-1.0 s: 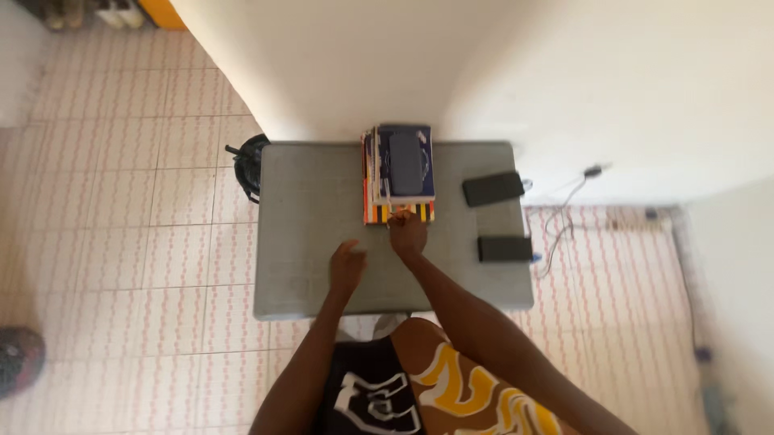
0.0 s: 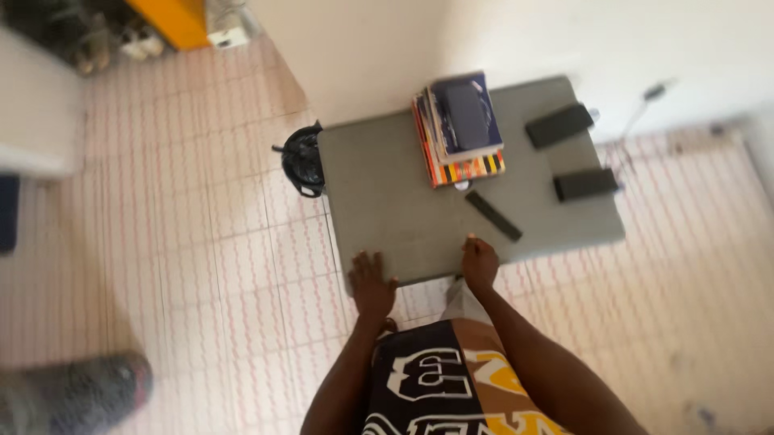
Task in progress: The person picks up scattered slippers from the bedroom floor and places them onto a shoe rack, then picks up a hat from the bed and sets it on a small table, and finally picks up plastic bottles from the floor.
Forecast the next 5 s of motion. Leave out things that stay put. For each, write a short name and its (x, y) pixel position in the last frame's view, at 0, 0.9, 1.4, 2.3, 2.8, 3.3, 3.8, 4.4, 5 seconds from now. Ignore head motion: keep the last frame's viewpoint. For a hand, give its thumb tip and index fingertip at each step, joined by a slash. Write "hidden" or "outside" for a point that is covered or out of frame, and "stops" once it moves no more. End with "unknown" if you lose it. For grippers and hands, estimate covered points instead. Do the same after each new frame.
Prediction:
red pencil: hidden hidden (387, 305) (385, 319) (381, 327) (378, 379) outside (480, 366) (455, 114)
left hand: (394, 278)/(373, 251) (390, 307)/(371, 283) (391, 311)/(377, 297) (386, 335)/(379, 320) (384, 327)/(374, 311) (385, 343)/(386, 332) (425, 396)/(421, 382) (465, 322)/(465, 328) (447, 136)/(440, 137)
right hand: (469, 240)/(465, 254) (436, 382)/(440, 380) (411, 325)/(410, 308) (407, 311)/(407, 312) (395, 316)/(395, 315) (396, 367)/(391, 369) (430, 425)/(436, 430) (471, 344)/(465, 338) (518, 314)/(516, 313)

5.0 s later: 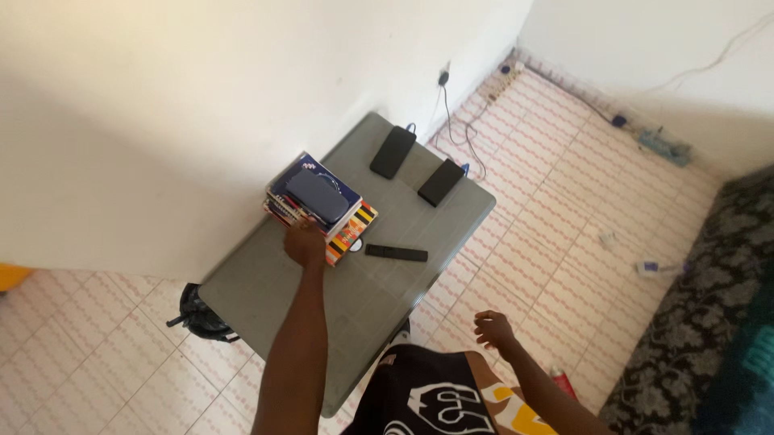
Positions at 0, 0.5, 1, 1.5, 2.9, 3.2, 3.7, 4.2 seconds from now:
red pencil: (294, 214) (313, 195) hidden hidden hidden hidden hidden hidden
crumpled white wrapper: (607, 239) (607, 239) (607, 239) (607, 239) (607, 239) (607, 239) (574, 249) (584, 236)
left hand: (312, 218)/(308, 222) (315, 210)/(308, 212) (452, 157)/(436, 167) (631, 220)/(627, 217) (598, 215)/(593, 215) (598, 226)/(594, 227) (595, 236)/(581, 225) (598, 217)/(588, 205)
right hand: (475, 318)/(474, 317) (487, 318)/(487, 316) (564, 296)/(561, 296) (679, 292)/(671, 294) (619, 243)/(621, 229) (607, 241)/(610, 229) (579, 246)/(577, 247) (578, 229)/(579, 231)

